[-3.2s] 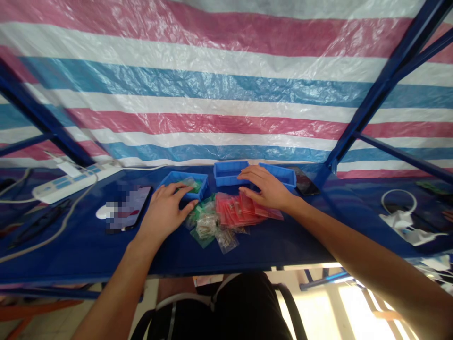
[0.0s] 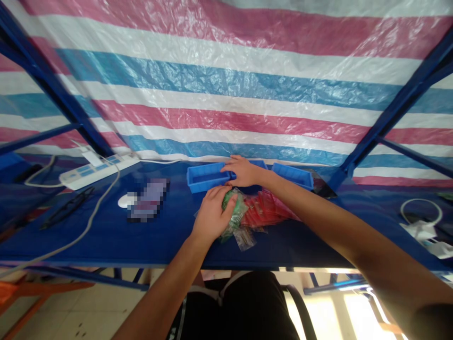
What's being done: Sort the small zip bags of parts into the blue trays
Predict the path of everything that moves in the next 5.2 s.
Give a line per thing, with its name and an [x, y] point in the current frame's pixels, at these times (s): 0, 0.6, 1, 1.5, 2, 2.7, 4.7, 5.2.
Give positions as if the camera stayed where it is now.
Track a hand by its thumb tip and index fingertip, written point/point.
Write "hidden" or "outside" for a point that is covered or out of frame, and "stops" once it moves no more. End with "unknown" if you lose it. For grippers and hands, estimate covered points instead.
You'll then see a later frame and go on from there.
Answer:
bunch of green zip bags: [233, 210] [226, 219] stops
left hand: [236, 197]/[236, 189] [230, 183]/[230, 173] [236, 178]/[240, 174] [235, 177]/[237, 174] [233, 180]/[236, 177] [231, 181]/[235, 175] [221, 176]/[225, 175] [223, 177]/[227, 176]
right hand: [230, 184]/[221, 175] [273, 180]/[267, 169] [275, 178]/[267, 175] [274, 178]/[266, 173] [272, 183]/[264, 176] [271, 184]/[264, 174] unknown

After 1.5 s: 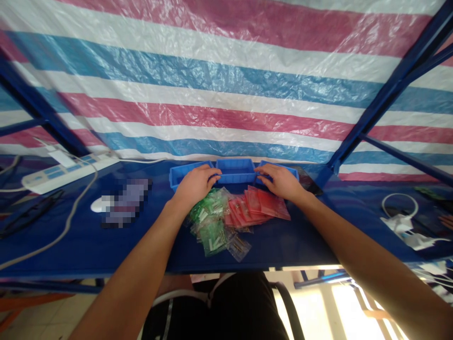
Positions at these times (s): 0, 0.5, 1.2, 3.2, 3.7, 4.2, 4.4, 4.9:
left hand: [219, 177]/[223, 174] [217, 181]/[221, 178] [214, 182]/[218, 176] [202, 177]/[207, 175] [205, 178]/[209, 176] [204, 178]/[198, 191] [201, 179]/[189, 195] [208, 187]/[203, 194]

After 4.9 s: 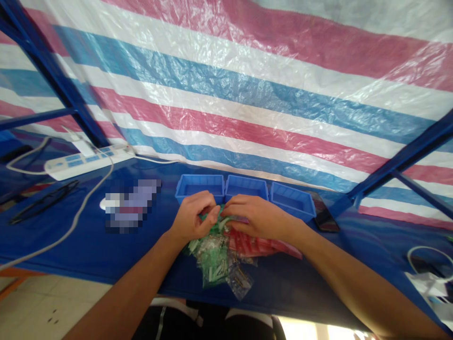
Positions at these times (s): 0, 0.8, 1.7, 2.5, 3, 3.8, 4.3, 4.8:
small clear zip bag of parts: [225, 222] [234, 204] [236, 201] [246, 193] [244, 198] stops
left hand: [221, 208]/[214, 213] [229, 209]/[238, 191] [226, 204]/[234, 194] [226, 200]/[227, 197] [229, 204]/[231, 203] [238, 217]/[241, 190] [231, 207]/[243, 200] [235, 211]/[243, 198]
right hand: [229, 225]/[222, 222] [234, 199]/[250, 212] [238, 191]/[236, 190] [243, 199]/[241, 192] [234, 229]/[229, 225] [249, 211]/[245, 204] [248, 209]/[241, 201] [244, 213]/[243, 211]

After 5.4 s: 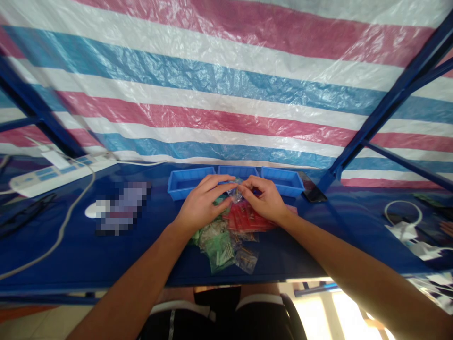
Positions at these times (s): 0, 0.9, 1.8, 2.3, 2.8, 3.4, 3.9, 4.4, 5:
small clear zip bag of parts: [236, 193] [235, 186] [238, 186] [231, 190] [241, 175] [239, 182] stops
left hand: [232, 199]/[239, 187] [231, 196]/[237, 188] [232, 198]/[239, 185] [227, 192]/[230, 187] [233, 199]/[236, 192] [232, 199]/[237, 193] [226, 191]/[233, 182] [222, 187]/[229, 171] [224, 191]/[229, 169]
right hand: [241, 188]/[244, 196] [239, 188]/[243, 197] [243, 184]/[246, 195] [236, 194]/[235, 194] [248, 179]/[246, 180] [246, 184]/[242, 184] [241, 191]/[236, 190] [227, 220]/[220, 218] [227, 223]/[218, 223]

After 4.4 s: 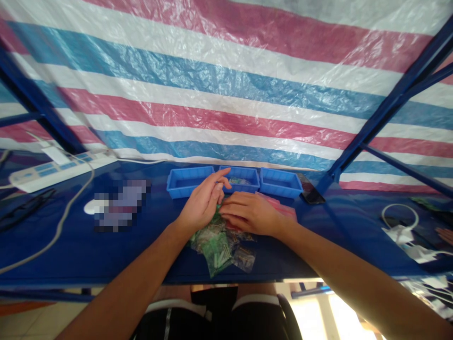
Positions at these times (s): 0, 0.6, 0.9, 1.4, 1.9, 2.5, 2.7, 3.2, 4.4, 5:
green zip bag of parts: hidden [221, 204] [221, 196] [224, 192] [226, 191] [222, 193] [222, 195] [221, 197] [225, 194] [228, 195]
left hand: [221, 187]/[229, 170] [223, 190]/[229, 169] [233, 199]/[236, 182] [228, 190]/[227, 175] [228, 190]/[226, 171] [230, 194]/[232, 177] [233, 198]/[236, 183] [231, 197]/[234, 191] [233, 196]/[234, 184] [223, 189]/[229, 172]
right hand: [226, 220]/[219, 217] [226, 222]/[216, 222] [237, 195]/[233, 196] [236, 192]/[234, 189] [241, 190]/[232, 181] [238, 196]/[229, 193] [237, 195]/[230, 192] [235, 200]/[231, 197] [235, 199]/[233, 193] [231, 207]/[224, 187]

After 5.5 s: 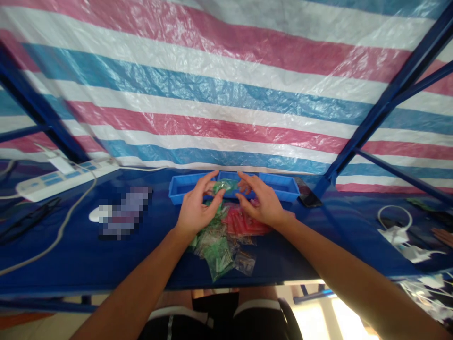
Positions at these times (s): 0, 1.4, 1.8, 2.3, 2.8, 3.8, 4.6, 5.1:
green zip bag of parts: [226, 188] [241, 184] [241, 184] [241, 184] hidden hidden hidden hidden
clear zip bag of metal parts: [245, 263] [245, 263] [245, 263] [252, 278] [244, 183] [243, 185] [243, 190] [242, 186]
left hand: [223, 193]/[217, 171] [220, 203]/[227, 195] [237, 275]/[244, 255] [241, 281]/[257, 277] [246, 182]/[244, 164] [239, 191]/[243, 186] [238, 193]/[244, 187] [239, 192]/[241, 189]
right hand: [239, 194]/[236, 171] [257, 183]/[251, 178] [254, 187]/[247, 183] [251, 188]/[245, 184] [248, 183]/[244, 178] [248, 184]/[243, 185] [246, 184]/[246, 191] [244, 188]/[245, 192]

